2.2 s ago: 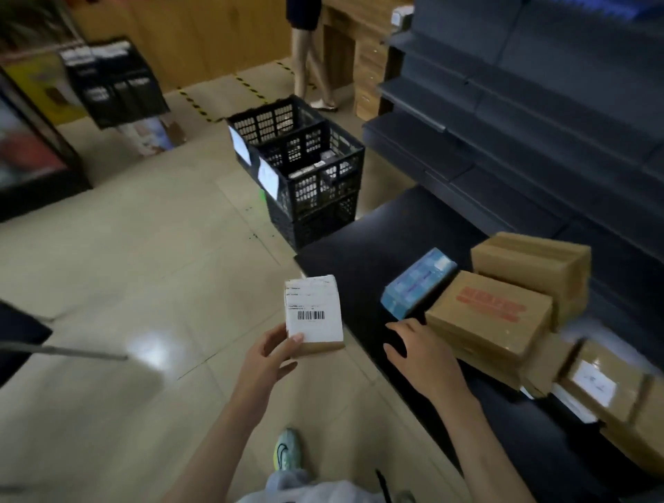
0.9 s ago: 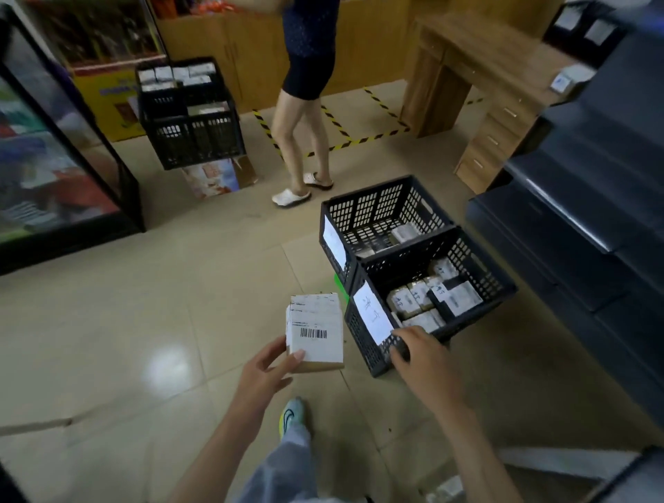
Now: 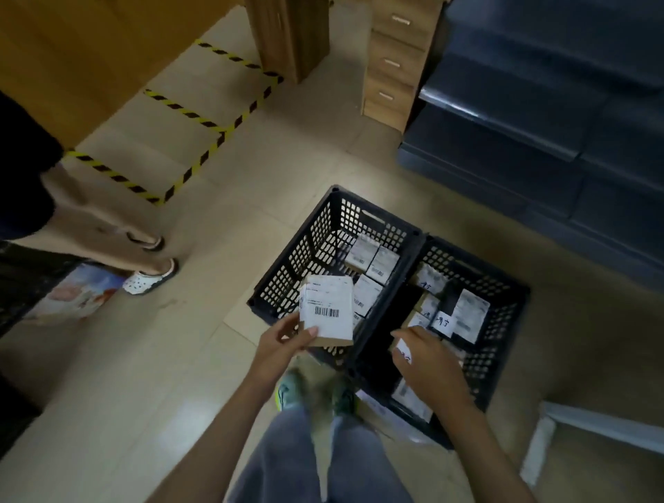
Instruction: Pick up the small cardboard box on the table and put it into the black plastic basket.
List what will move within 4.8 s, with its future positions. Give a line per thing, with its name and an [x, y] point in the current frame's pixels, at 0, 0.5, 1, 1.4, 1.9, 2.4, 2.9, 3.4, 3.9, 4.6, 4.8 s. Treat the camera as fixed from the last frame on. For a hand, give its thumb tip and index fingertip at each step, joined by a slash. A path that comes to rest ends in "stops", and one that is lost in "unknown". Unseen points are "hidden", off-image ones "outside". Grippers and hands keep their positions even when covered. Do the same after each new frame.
small cardboard box with white shipping label: [327, 309] [336, 273] [347, 277] stops
left hand: [318, 332]/[304, 314] [328, 280]/[320, 271] [337, 280]/[333, 272] [343, 286]/[334, 275] [345, 297]/[338, 277] [339, 293]/[334, 274] [309, 304]/[310, 289] [298, 319]/[306, 305] [302, 306]/[310, 296] [316, 324]/[333, 306] [345, 380]/[372, 353]
right hand: [395, 347]/[392, 333] [378, 310]/[384, 300] [375, 299]/[392, 282] [371, 298]/[387, 281] [369, 299]/[384, 274] [372, 300]/[389, 280] [350, 298]/[356, 278] [334, 313]/[344, 284] [338, 303]/[348, 283] [360, 372]/[383, 353] [371, 454]/[409, 438]

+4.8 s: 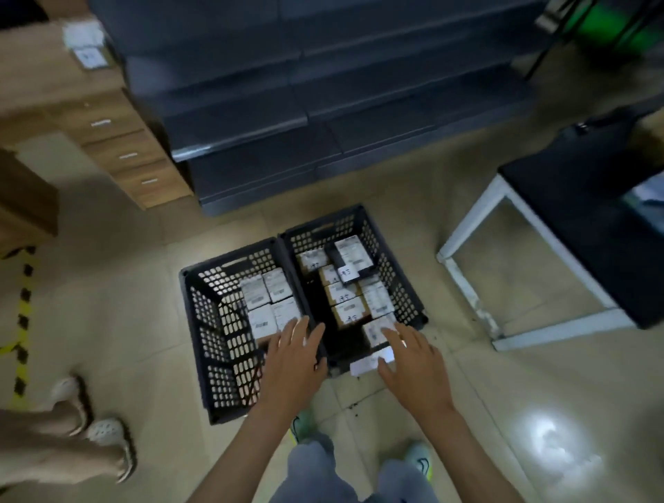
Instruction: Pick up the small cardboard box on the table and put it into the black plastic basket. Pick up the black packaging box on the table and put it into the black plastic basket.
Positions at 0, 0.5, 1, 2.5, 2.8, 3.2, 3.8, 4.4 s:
left hand: [324, 360]/[320, 326] [552, 402]/[558, 361] outside outside outside outside outside outside
right hand: [382, 374]/[386, 340] [620, 436]/[643, 408] outside outside outside outside outside outside

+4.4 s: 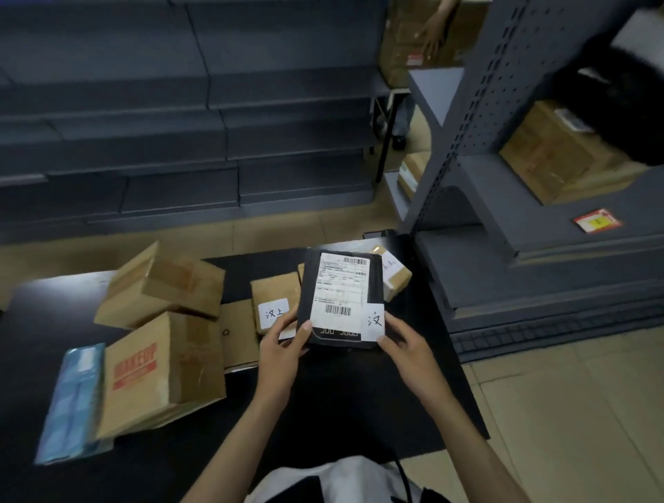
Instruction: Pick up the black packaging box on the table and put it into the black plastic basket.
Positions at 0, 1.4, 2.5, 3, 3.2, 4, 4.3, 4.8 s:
flat black packaging box with white labels: [341, 298] [301, 322] [292, 324] [171, 398] [72, 472] outside outside outside
left hand: [308, 324]/[299, 307] [267, 362]/[249, 323] [270, 370]/[243, 333] [142, 476]/[98, 445] outside outside outside outside
right hand: [377, 336]/[379, 308] [342, 360]/[348, 315] [350, 331]/[345, 312] [264, 363]/[261, 345] [186, 415]/[184, 394] outside outside outside

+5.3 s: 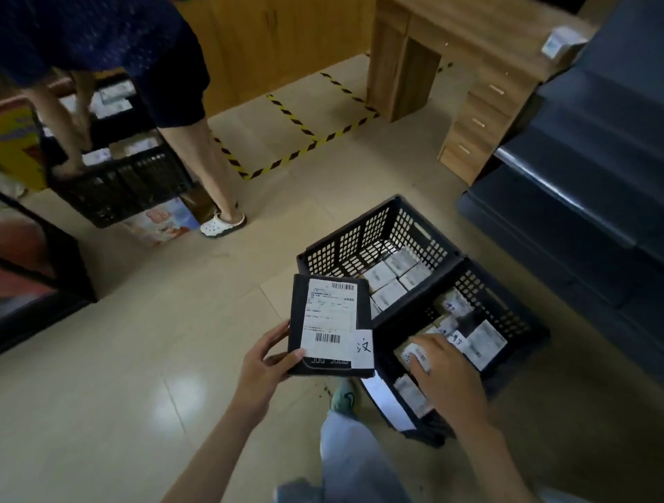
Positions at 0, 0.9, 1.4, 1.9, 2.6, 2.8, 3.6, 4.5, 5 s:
flat black packaging box with white labels: [331, 325] [395, 249] [408, 263] stops
left hand: [301, 353]/[290, 323] [373, 248]/[378, 236] [391, 261]/[395, 250] [395, 280]/[402, 253] [391, 283]/[404, 255] [393, 282]/[403, 253] [389, 264]/[401, 253] [338, 288]/[357, 280] outside
right hand: [411, 357]/[411, 341] [406, 286]/[417, 280] [402, 297]/[421, 291] [399, 301]/[419, 293] [399, 299]/[418, 293] [399, 300]/[418, 293] [407, 282]/[421, 276] [367, 359]/[388, 356] outside

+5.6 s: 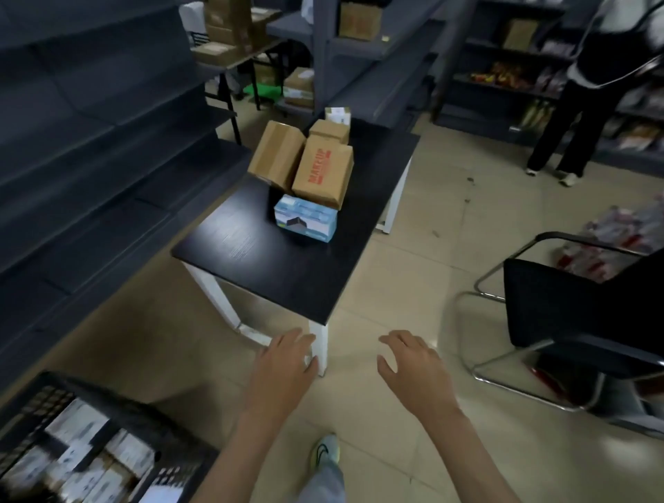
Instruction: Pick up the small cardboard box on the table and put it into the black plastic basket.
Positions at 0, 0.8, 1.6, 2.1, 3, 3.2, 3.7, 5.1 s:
small taped cardboard box with handwritten tag: [337, 116] [337, 116] [337, 116] [337, 116] [340, 109] [347, 98] stops
left hand: [311, 368]/[309, 348] [385, 198]/[381, 187] [368, 122]/[363, 117] [352, 115]/[345, 116] [358, 111]/[347, 110] [360, 106]/[347, 108] [358, 104]/[347, 101] [355, 103]/[350, 98]
right hand: [383, 366]/[385, 348] [434, 207]/[435, 199] [387, 117]/[384, 117] [362, 109]/[357, 106] [350, 114]/[349, 105] [356, 101]/[355, 96] [365, 99]/[358, 97] [363, 97]/[356, 91]

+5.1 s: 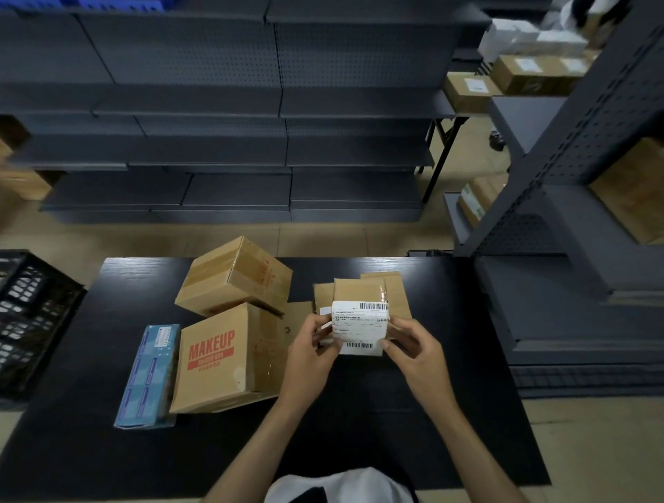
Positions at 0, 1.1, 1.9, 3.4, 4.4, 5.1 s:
small taped cardboard box with handwritten tag: [360, 318] [369, 323] [368, 322] [336, 322] [342, 387] outside
left hand: [340, 340]/[339, 325] [349, 330]/[346, 309] [348, 331]/[344, 311] [341, 335]/[313, 307] [355, 420]/[308, 368] outside
right hand: [383, 345]/[386, 322] [389, 335]/[393, 314] [388, 338]/[392, 318] [366, 348]/[362, 322] [367, 402]/[371, 373] outside

